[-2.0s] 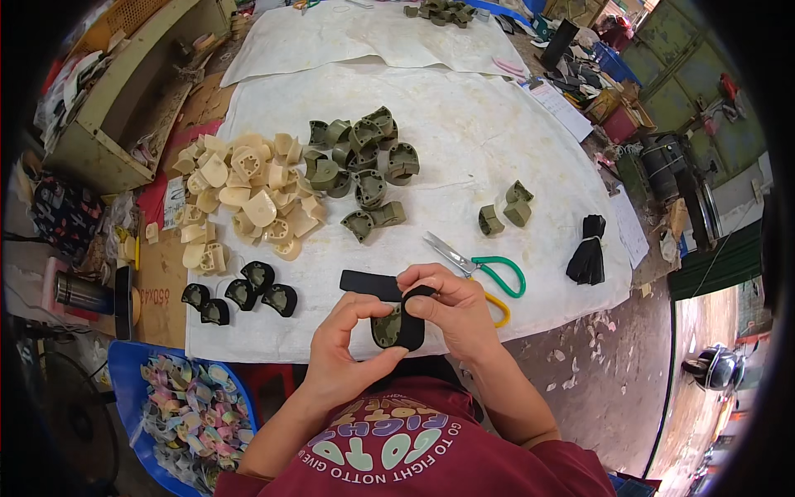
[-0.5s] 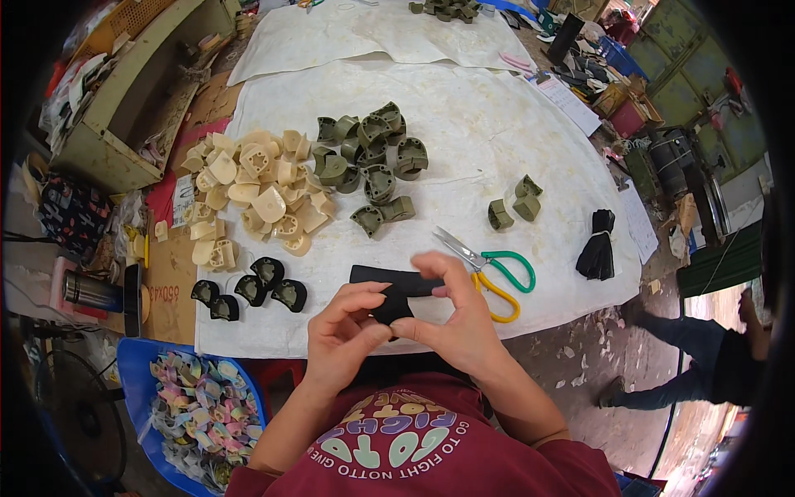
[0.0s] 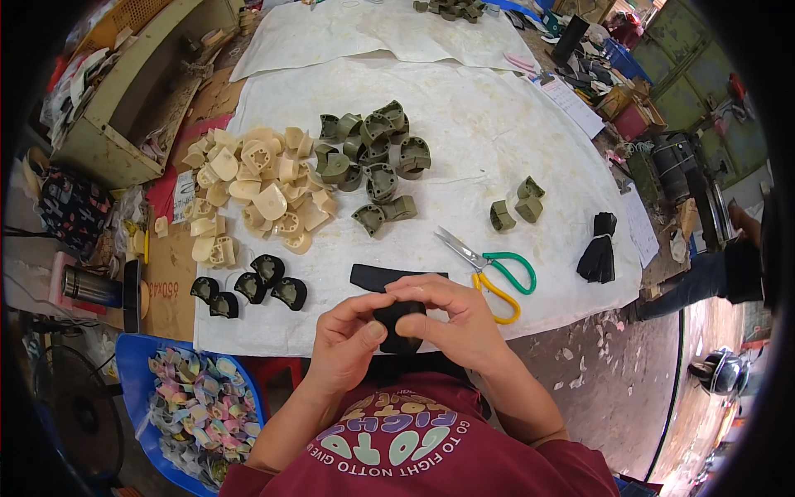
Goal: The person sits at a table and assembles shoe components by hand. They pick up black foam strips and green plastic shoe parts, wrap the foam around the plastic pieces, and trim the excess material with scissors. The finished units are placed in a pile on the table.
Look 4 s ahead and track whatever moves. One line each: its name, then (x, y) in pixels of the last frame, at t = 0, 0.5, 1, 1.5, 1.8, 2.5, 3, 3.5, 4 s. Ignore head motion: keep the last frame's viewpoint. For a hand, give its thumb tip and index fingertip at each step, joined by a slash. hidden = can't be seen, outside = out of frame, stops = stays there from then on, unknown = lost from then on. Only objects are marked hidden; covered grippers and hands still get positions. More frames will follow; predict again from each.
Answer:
green plastic heel: (399, 327) (401, 280) (398, 290) (390, 299) (391, 294) (376, 291) (382, 291) (382, 277) (381, 297)
black foam strip: (399, 323) (399, 296) (399, 290) (388, 299) (384, 296) (371, 305) (382, 292) (387, 295) (379, 305)
left hand: (382, 327)/(386, 293) (387, 304)/(373, 255) (409, 314)/(396, 262) (404, 324)/(371, 256) (393, 324)/(361, 255) (346, 306)/(358, 253) (382, 299)/(366, 261) (349, 304)/(359, 239) (323, 270)/(353, 236)
right hand: (405, 323)/(393, 292) (407, 287)/(400, 255) (424, 257)/(389, 255) (394, 266)/(375, 267) (408, 272)/(378, 275) (385, 306)/(377, 255) (377, 303)/(370, 270) (380, 315)/(368, 254) (370, 317)/(355, 268)

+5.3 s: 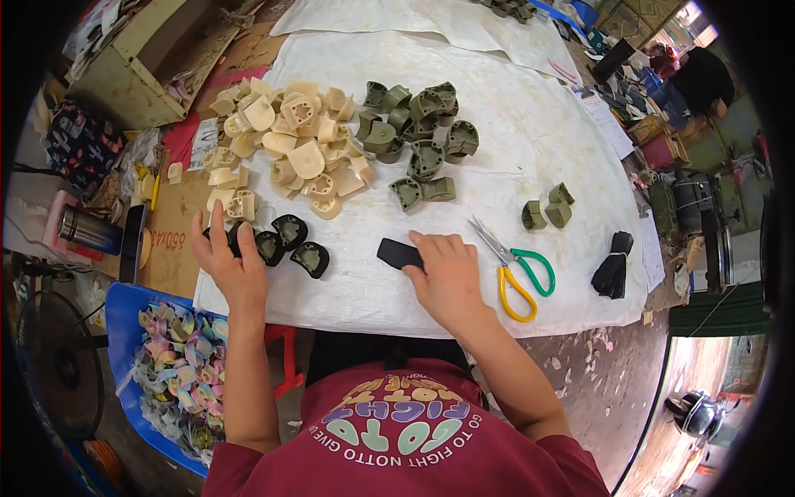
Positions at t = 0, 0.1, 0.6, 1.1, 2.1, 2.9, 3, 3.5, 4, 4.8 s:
green plastic heel: (406, 191) (406, 191) (406, 191) (406, 191) (406, 191) (406, 191) (406, 191) (405, 205) (404, 239) (418, 174)
black foam strip: (404, 256) (401, 255) (413, 245) (431, 258) (530, 259) (441, 267) (456, 270) (521, 276) (455, 265) (443, 268)
black foam strip: hidden hidden hidden hidden (387, 257) (370, 242) stops
green plastic heel: (439, 189) (439, 189) (439, 189) (439, 189) (439, 189) (439, 189) (439, 189) (437, 198) (432, 224) (407, 208)
green plastic heel: (425, 159) (425, 159) (425, 159) (425, 159) (425, 159) (425, 159) (425, 159) (425, 171) (418, 198) hidden
left hand: (242, 227)/(224, 205) (263, 230)/(241, 202) (408, 255)/(415, 246) (416, 270)/(426, 242) (409, 292)/(418, 258) (450, 288)/(450, 285) (457, 293)/(453, 285) (415, 216)/(403, 169) (411, 223)/(397, 195) (388, 147)/(418, 159)
right hand: (412, 268)/(414, 241) (408, 269)/(408, 243) (426, 262)/(434, 251) (435, 261)/(435, 258) (560, 272)/(547, 253) (463, 277)/(460, 259) (462, 278)/(457, 264) (531, 264)/(522, 262) (459, 234)/(451, 227) (447, 252)/(434, 240)

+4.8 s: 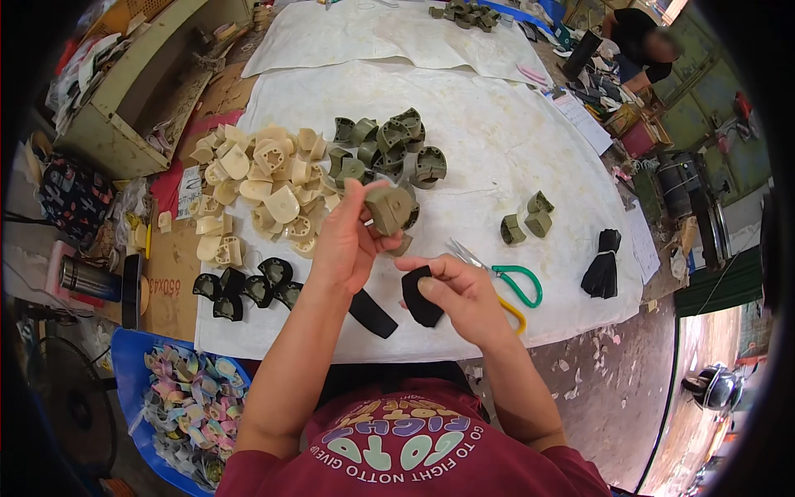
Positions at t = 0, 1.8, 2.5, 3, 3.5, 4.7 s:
green plastic heel: (388, 209) (388, 295) (410, 322) (419, 324) (417, 332) (421, 331)
black foam strip: (421, 297) (414, 315) (453, 298) (459, 290) (460, 301) (443, 332)
left hand: (355, 186)/(387, 192) (367, 294)/(378, 257) (420, 344)/(378, 268) (433, 352)/(402, 274) (421, 356)/(416, 307) (426, 356)/(422, 306)
right hand: (423, 281)/(409, 271) (417, 311)/(415, 258) (453, 312)/(436, 298) (452, 316)/(445, 303) (440, 314)/(437, 295) (440, 322)/(436, 315)

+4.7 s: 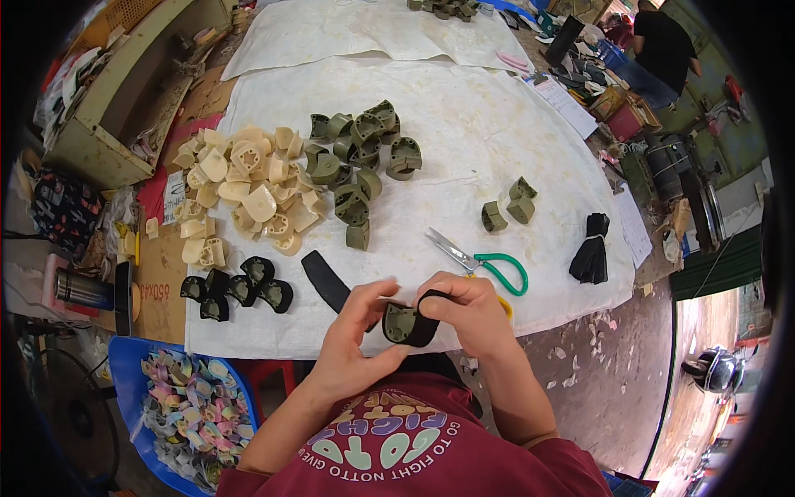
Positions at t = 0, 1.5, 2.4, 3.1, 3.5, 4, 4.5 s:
green plastic heel: (401, 323) (395, 329) (385, 286) (381, 305) (384, 298) (375, 299) (374, 306)
black foam strip: (424, 323) (390, 328) (368, 305) (380, 307) (370, 302) (363, 302) (364, 307)
left hand: (407, 348)/(400, 297) (376, 332)/(378, 300) (386, 309)/(374, 265) (400, 329)/(373, 262) (393, 330)/(356, 259) (381, 328)/(348, 261) (346, 311)/(348, 252)
right hand: (420, 313)/(415, 306) (396, 338)/(392, 300) (395, 286)/(379, 271) (384, 276)/(368, 273) (388, 288)/(369, 274) (381, 295)/(369, 263) (386, 296)/(365, 271)

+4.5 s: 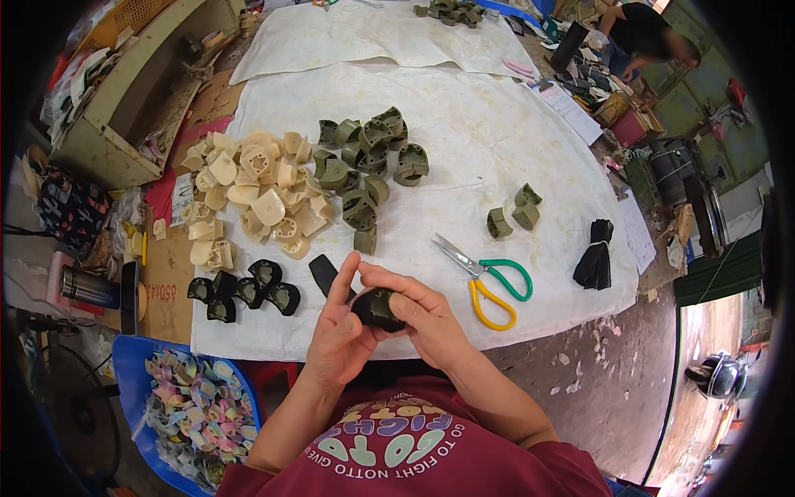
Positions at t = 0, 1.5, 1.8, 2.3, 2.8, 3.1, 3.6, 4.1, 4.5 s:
green plastic heel: (380, 309) (381, 316) (375, 307) (277, 275) (243, 266) stops
black foam strip: (370, 311) (385, 319) (366, 297) (276, 277) (244, 271) stops
black foam strip: (327, 276) (327, 276) (327, 276) (327, 276) (329, 290) (335, 294) (383, 280) (385, 282) (521, 288)
black foam strip: hidden hidden hidden hidden hidden hidden hidden (371, 314) (324, 315)
left hand: (353, 314)/(355, 256) (367, 313)/(356, 252) (364, 306)/(357, 252) (290, 265)/(277, 242) (282, 293)/(274, 277) (330, 291)/(334, 285) (374, 296)/(375, 281) (362, 278)/(367, 278) (301, 286)/(299, 283)
right hand: (392, 299)/(371, 275) (369, 325)/(361, 280) (386, 293)/(368, 272) (361, 295)/(360, 269) (354, 308)/(344, 281) (363, 313)/(359, 290) (388, 292)/(385, 294) (406, 288)/(403, 290) (543, 270)/(523, 259)

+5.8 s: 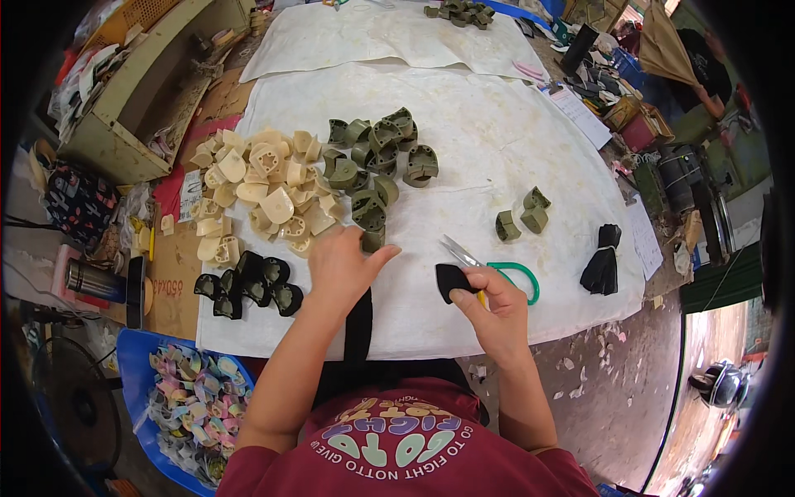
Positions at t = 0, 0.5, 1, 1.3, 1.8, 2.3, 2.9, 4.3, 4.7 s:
black foam strip: (453, 282) (480, 293) (394, 306) (397, 300) (406, 304) (410, 299) (460, 285) (427, 289) (423, 321)
green plastic heel: (373, 240) (406, 251) (380, 286) (378, 291) (381, 294) (378, 295) (399, 316) (393, 309) (403, 323)
green plastic heel: (368, 209) (425, 223) (424, 230) stops
green plastic heel: (385, 189) (409, 195) stops
left hand: (381, 248)/(362, 239) (401, 257)/(410, 237) (371, 283)/(384, 260) (351, 276)/(387, 262) (349, 278)/(383, 260) (393, 305)/(374, 255) (408, 341)/(377, 272) (407, 333)/(392, 289) (408, 350)/(406, 307)
right hand: (455, 296)/(459, 281) (473, 296)/(472, 287) (412, 306)/(405, 271) (414, 302)/(408, 260) (415, 305)/(410, 267) (421, 296)/(421, 260) (434, 306)/(417, 293) (413, 306)/(413, 293) (417, 299)/(414, 289)

